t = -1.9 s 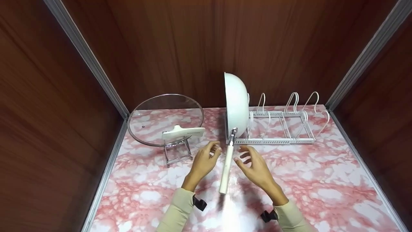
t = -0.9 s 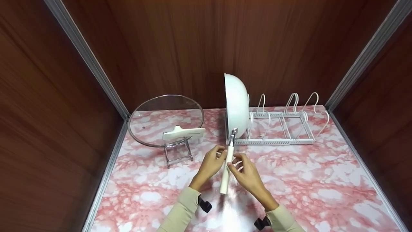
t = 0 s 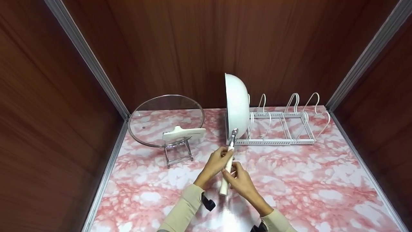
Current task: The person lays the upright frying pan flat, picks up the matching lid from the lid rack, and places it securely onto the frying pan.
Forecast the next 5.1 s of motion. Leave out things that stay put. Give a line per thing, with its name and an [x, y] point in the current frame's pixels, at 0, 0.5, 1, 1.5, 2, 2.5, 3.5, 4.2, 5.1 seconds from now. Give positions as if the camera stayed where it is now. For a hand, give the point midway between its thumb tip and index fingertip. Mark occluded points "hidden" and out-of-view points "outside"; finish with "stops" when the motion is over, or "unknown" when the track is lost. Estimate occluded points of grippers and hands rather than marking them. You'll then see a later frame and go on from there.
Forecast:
right hand: [228, 165] [225, 167] [223, 168] [221, 170] [221, 170] [221, 169] stops

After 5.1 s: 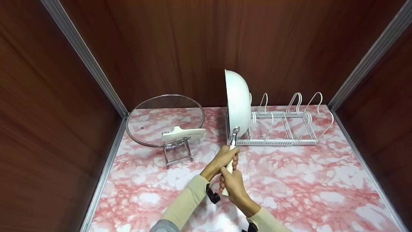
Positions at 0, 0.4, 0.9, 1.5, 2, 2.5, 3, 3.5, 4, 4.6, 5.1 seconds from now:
white frying pan with dark interior: [238, 106] [238, 105] [238, 101] [241, 94] [241, 92] [243, 89] [244, 87] [245, 86] [245, 83] [246, 81] [247, 79]
left hand: [241, 152] [245, 150] [242, 148] [243, 145] [243, 145] [245, 144] [246, 143] [247, 142] stops

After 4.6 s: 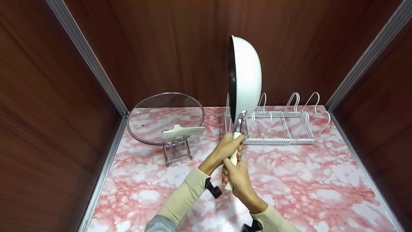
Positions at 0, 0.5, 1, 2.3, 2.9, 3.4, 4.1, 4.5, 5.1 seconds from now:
right hand: [228, 162] [229, 162] [230, 162] [229, 168] [231, 170] [231, 169] [228, 167] stops

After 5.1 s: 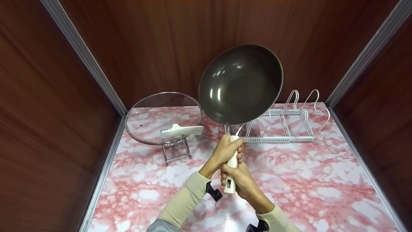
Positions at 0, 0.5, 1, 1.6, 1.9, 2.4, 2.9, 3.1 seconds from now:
white frying pan with dark interior: [241, 86] [242, 86] [241, 89] [242, 90] [243, 90] [243, 91] stops
right hand: [225, 166] [223, 167] [221, 167] [219, 167] [218, 167] [241, 145] [279, 105] [286, 96]

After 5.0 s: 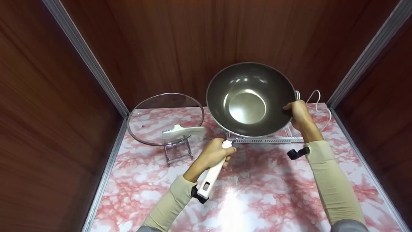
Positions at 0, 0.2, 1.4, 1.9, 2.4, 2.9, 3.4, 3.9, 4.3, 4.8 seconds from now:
white frying pan with dark interior: [250, 101] [251, 102] [254, 104] [256, 103] [258, 104] [257, 104] [256, 105] [255, 106] [258, 109] [258, 109]
left hand: [237, 148] [236, 148] [231, 151] [226, 155] [220, 156] [216, 157] [213, 156] [212, 157] [211, 157] [206, 154]
right hand: [289, 104] [289, 105] [292, 110] [293, 111] [294, 113] [293, 107] [292, 115] [291, 112] [293, 108] [296, 113]

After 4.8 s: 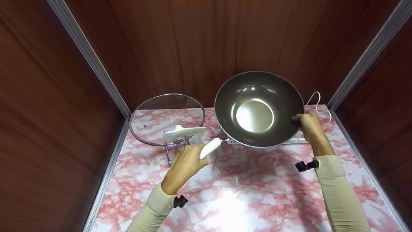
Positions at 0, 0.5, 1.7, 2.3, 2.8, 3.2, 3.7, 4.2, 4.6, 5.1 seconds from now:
white frying pan with dark interior: [258, 110] [260, 113] [259, 122] [259, 129] [259, 134] [259, 138] [258, 142] [258, 148] [258, 152] [257, 156]
left hand: [207, 154] [204, 152] [193, 154] [192, 158] [192, 161] [191, 164] [189, 167] [188, 171] [187, 174] [187, 176]
right hand: [296, 114] [298, 118] [297, 133] [295, 143] [295, 148] [295, 152] [294, 158] [293, 165] [291, 170] [290, 175]

